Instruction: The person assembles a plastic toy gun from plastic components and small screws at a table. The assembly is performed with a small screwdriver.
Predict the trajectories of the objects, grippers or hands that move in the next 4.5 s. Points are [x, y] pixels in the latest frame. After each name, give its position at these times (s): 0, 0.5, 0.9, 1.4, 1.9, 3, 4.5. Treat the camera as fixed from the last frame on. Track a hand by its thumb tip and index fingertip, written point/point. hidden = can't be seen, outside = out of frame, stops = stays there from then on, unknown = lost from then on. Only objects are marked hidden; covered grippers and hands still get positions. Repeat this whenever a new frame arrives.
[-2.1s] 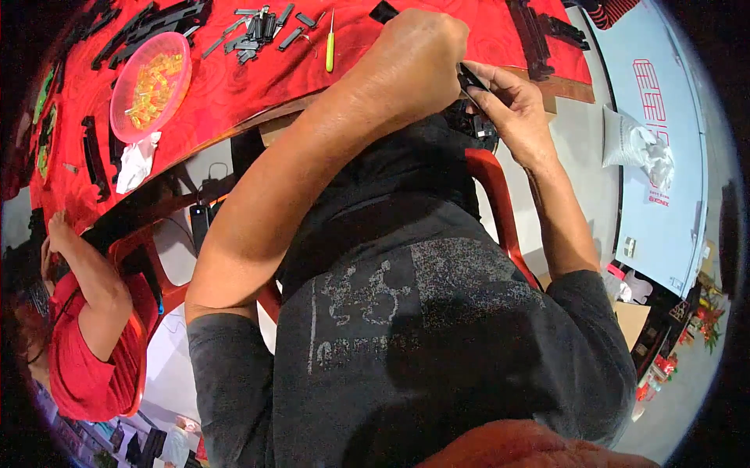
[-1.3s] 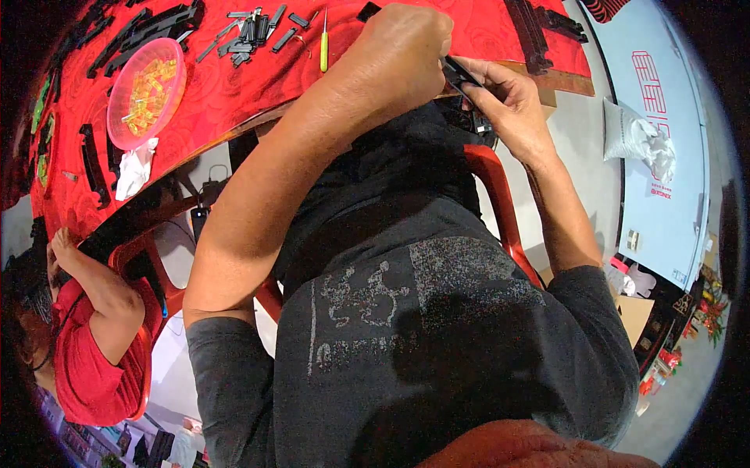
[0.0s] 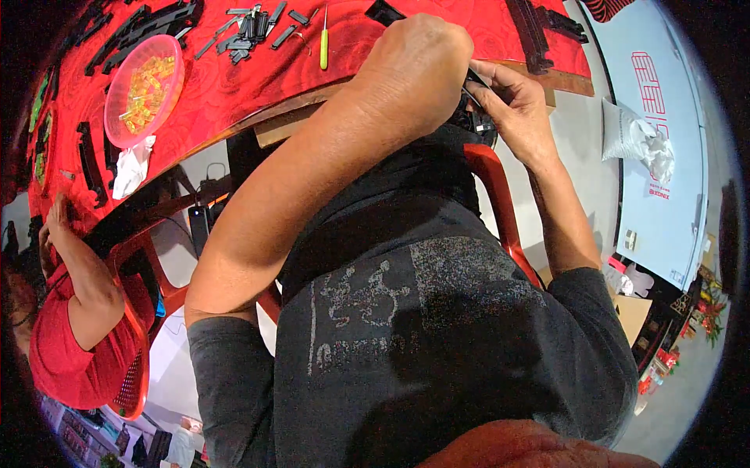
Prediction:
black plastic toy gun body: [471, 80] [467, 71] [467, 71] [472, 76] [474, 78] [480, 76] [459, 57]
left hand: [451, 72]/[441, 63] [443, 68]/[436, 58] [441, 61]/[437, 57] [452, 68]/[442, 59] [454, 72]/[448, 63] [462, 75]/[454, 63] [438, 47]/[427, 43]

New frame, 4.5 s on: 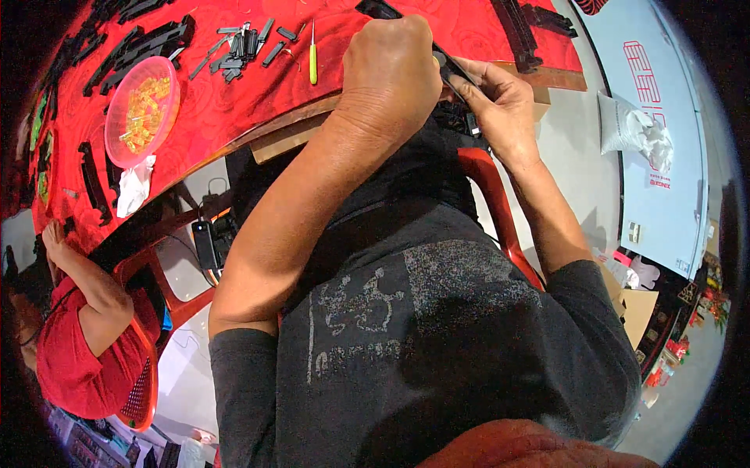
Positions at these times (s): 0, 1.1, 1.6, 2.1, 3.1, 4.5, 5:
black plastic toy gun body: [445, 63] [416, 70] [415, 63] [414, 62] [414, 62] [399, 53] [398, 54]
left hand: [423, 55]/[412, 52] [398, 62]/[392, 60] [398, 57]/[390, 53] [397, 57]/[391, 51] [397, 57]/[389, 52] [391, 76]/[389, 62] [415, 113]/[413, 69]
right hand: [453, 81]/[451, 66] [428, 78]/[432, 73] [419, 71]/[433, 83] stops

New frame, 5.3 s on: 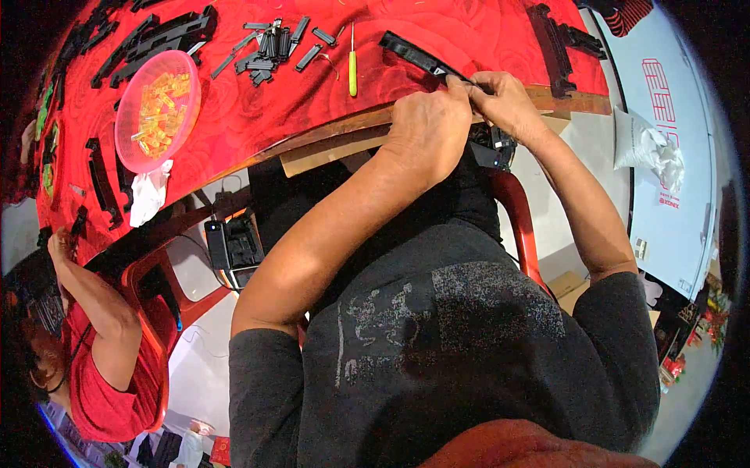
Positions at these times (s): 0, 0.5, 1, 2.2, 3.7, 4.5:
small yellow-handled screwdriver: [353, 64] [353, 64] [353, 64] [353, 64] [408, 40] [403, 40]
left hand: [445, 119]/[447, 75] [449, 120]/[447, 79] [448, 126]/[436, 77] [385, 76]/[377, 61] [412, 54]/[413, 49] [421, 53]/[420, 53]

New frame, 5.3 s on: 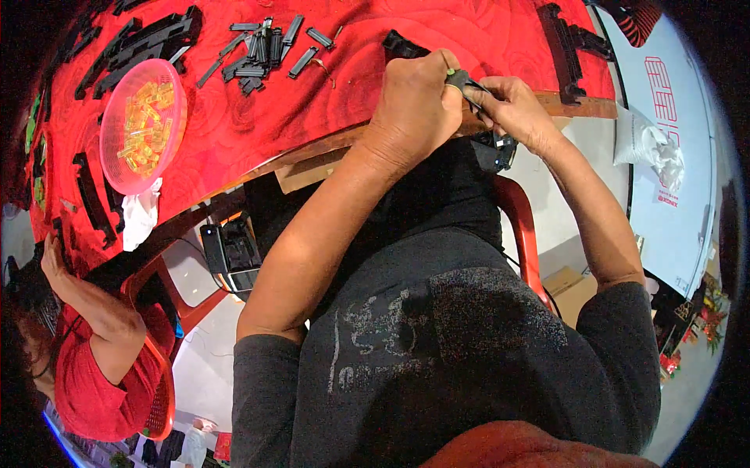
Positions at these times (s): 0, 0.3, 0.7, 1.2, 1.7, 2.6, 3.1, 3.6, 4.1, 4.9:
black plastic toy gun body: [462, 82] [446, 70] [455, 76] [463, 83] [450, 74] stops
small yellow-handled screwdriver: [449, 71] [403, 44] [432, 57] [453, 70] [440, 65] [419, 56] [420, 58] [420, 58] [424, 60] [418, 64]
left hand: [444, 82]/[450, 75] [410, 50]/[412, 46] [432, 64]/[436, 59] [450, 81]/[457, 71] [433, 69]/[439, 60] [419, 62]/[421, 57] [421, 63]/[422, 58] [426, 68]/[423, 62] [426, 72]/[429, 62] [418, 70]/[419, 66]

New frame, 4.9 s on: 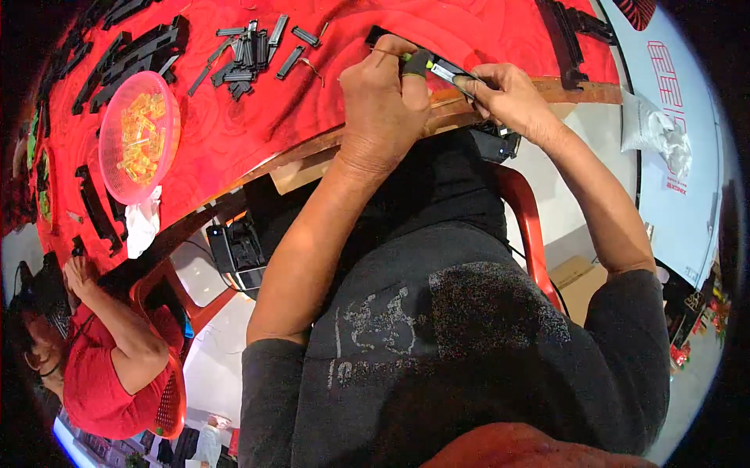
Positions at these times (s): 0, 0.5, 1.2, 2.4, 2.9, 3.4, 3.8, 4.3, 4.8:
small yellow-handled screwdriver: [407, 56] [410, 58] [396, 52] [400, 57] [388, 48] stops
left hand: [408, 63]/[410, 58] [410, 73]/[414, 59] [403, 57]/[407, 56] [407, 57]/[408, 56] [400, 47]/[402, 49] [407, 50]/[406, 52] stops

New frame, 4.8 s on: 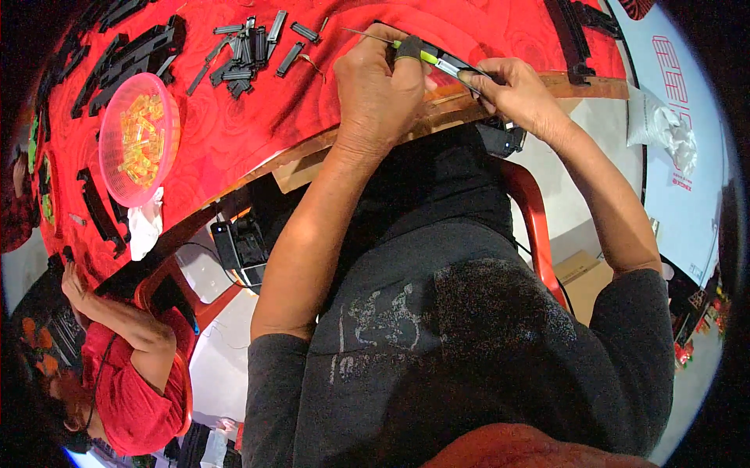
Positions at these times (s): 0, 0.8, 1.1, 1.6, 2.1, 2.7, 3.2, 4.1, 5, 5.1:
black plastic toy gun body: [443, 61] [442, 59] [442, 61] [450, 63] [454, 66] [438, 55] [433, 53] [428, 34] [414, 31] [414, 34]
small yellow-handled screwdriver: [396, 44] [408, 48] [413, 54] [427, 53] [442, 61] [402, 38] [366, 34] [299, 69] stops
left hand: [411, 44]/[412, 48] [420, 54]/[419, 52] [425, 55]/[423, 54] [434, 59]/[434, 51] [442, 63]/[443, 57] [416, 44]/[415, 48] [388, 44]/[383, 45] [440, 66]/[425, 66] [418, 53]/[418, 59] [418, 54]/[417, 61]
right hand: [461, 78]/[480, 97] [462, 77]/[480, 93] [461, 75]/[482, 93] [458, 74]/[479, 92] [460, 75]/[477, 89] [457, 73]/[476, 90] [456, 72]/[476, 91] [444, 75]/[443, 94] [421, 91]/[417, 73] [420, 89]/[415, 74]

